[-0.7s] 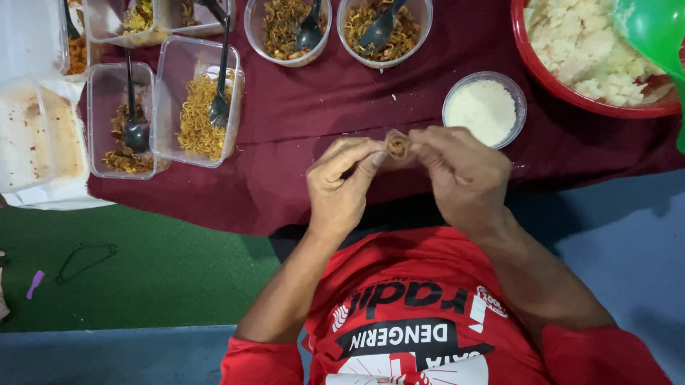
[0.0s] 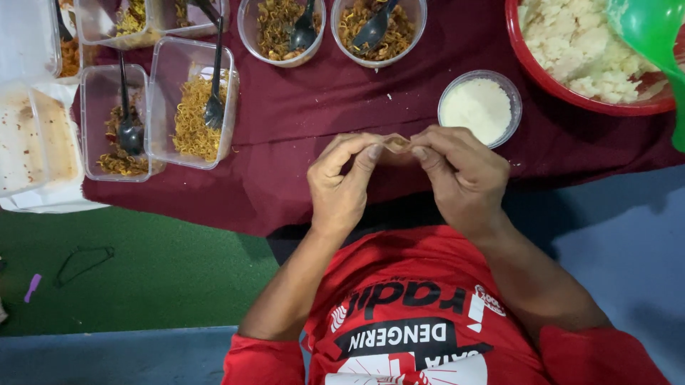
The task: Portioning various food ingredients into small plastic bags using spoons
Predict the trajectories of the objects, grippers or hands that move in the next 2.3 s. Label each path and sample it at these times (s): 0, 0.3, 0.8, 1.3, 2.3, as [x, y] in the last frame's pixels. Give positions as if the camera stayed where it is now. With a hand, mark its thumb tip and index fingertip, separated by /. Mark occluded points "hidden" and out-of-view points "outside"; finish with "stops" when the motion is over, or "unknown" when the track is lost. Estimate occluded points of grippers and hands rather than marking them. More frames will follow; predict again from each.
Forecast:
small clear zip bag with food: [396, 149] [397, 151] [394, 154] [398, 152] [398, 132]
left hand: [378, 144]/[382, 136] [379, 144]/[384, 132] [383, 150]/[381, 135] [384, 144]/[389, 139] [355, 151]/[353, 140]
right hand: [415, 142]/[412, 136] [418, 140]/[413, 138] [418, 145]/[416, 135] [403, 154]/[415, 120] [380, 180]/[377, 168]

